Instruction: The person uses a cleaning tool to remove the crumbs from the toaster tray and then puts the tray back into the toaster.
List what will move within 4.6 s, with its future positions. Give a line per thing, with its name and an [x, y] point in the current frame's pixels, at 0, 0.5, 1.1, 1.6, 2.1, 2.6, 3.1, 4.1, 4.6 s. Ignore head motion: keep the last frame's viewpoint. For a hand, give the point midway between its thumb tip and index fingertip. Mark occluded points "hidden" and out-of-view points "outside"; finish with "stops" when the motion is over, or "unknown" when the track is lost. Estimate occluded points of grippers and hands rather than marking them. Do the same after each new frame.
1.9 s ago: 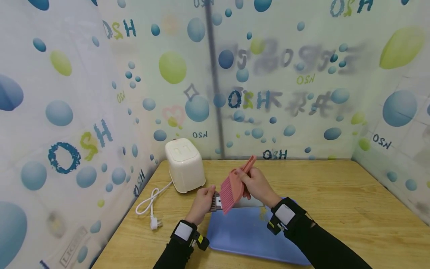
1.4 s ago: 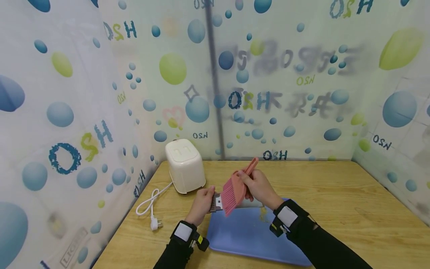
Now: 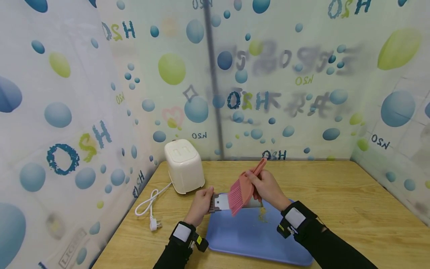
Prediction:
pink hand brush: [244, 188] [247, 187] [251, 187] [253, 187] [257, 186] [260, 186] [261, 186] [267, 186] [267, 185]
right hand: [250, 175] [253, 174] [256, 175] [259, 175] [263, 174] [265, 175] [267, 175] [273, 174] [274, 175]

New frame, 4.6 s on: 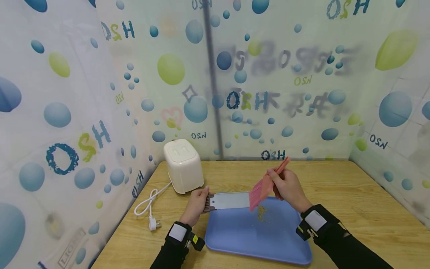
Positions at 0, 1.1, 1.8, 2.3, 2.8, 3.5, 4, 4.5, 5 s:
pink hand brush: [266, 185] [265, 185] [266, 186] [266, 186] [268, 186] [257, 174] [242, 180] [234, 187] [236, 189]
metal toaster crumb tray: [231, 200] [231, 200] [231, 200] [230, 200] [230, 200] [232, 200] [240, 202] stops
right hand: [273, 174] [273, 174] [274, 175] [274, 176] [276, 174] [265, 160] [248, 165] [239, 172] [241, 175]

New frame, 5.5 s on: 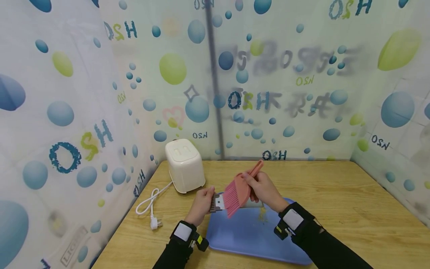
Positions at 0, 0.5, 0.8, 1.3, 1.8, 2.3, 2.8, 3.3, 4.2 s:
pink hand brush: [240, 190] [245, 189] [246, 189] [250, 187] [252, 187] [255, 187] [257, 186] [260, 185] [264, 185]
metal toaster crumb tray: [221, 203] [226, 202] [226, 201] [229, 201] [231, 200] stops
right hand: [246, 176] [251, 176] [252, 176] [256, 175] [257, 175] [260, 175] [263, 174] [266, 175] [272, 174]

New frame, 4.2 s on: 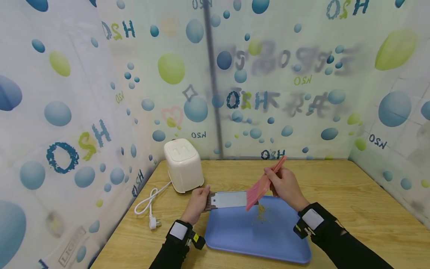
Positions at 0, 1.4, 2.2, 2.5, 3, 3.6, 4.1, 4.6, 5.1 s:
pink hand brush: [263, 185] [266, 186] [266, 173] [252, 175] [233, 182] [234, 188] [239, 188] [243, 188] [247, 188]
metal toaster crumb tray: [232, 200] [231, 198] [232, 198] [231, 198] [239, 199] [216, 200] [219, 200] [222, 199] [225, 198]
right hand: [270, 174] [275, 175] [275, 160] [259, 160] [239, 167] [241, 173] [246, 172] [250, 174] [254, 174]

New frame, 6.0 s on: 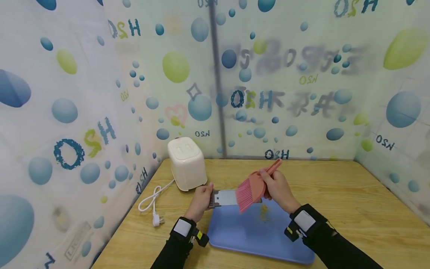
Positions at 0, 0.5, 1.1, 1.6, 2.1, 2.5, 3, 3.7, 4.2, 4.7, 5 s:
pink hand brush: [255, 187] [260, 186] [263, 185] [265, 183] [266, 183] [266, 184] [267, 185] [271, 185] [275, 180] [254, 175] [243, 179]
metal toaster crumb tray: [232, 197] [234, 198] [233, 197] [233, 196] [233, 197] [233, 197] [232, 197] [233, 197] [233, 198] [234, 198] [242, 200]
right hand: [263, 173] [269, 173] [272, 172] [274, 172] [275, 173] [276, 173] [278, 176] [282, 174] [286, 167] [263, 160] [249, 164]

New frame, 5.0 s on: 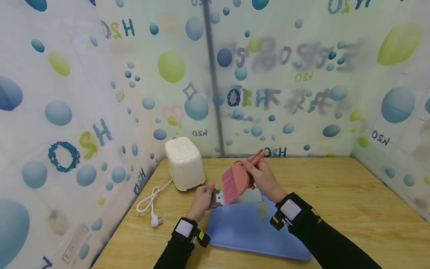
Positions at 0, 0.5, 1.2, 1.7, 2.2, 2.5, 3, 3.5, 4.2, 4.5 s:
pink hand brush: [240, 178] [236, 185] [239, 187] [244, 186] [246, 186] [247, 186] [251, 186] [254, 186] [261, 185] [264, 183]
metal toaster crumb tray: [240, 198] [241, 199] [219, 199] [223, 199] [224, 197] [225, 197] [228, 198] [230, 198] stops
right hand: [246, 162] [241, 170] [246, 173] [252, 172] [254, 172] [255, 172] [258, 172] [261, 172] [269, 171] [271, 169]

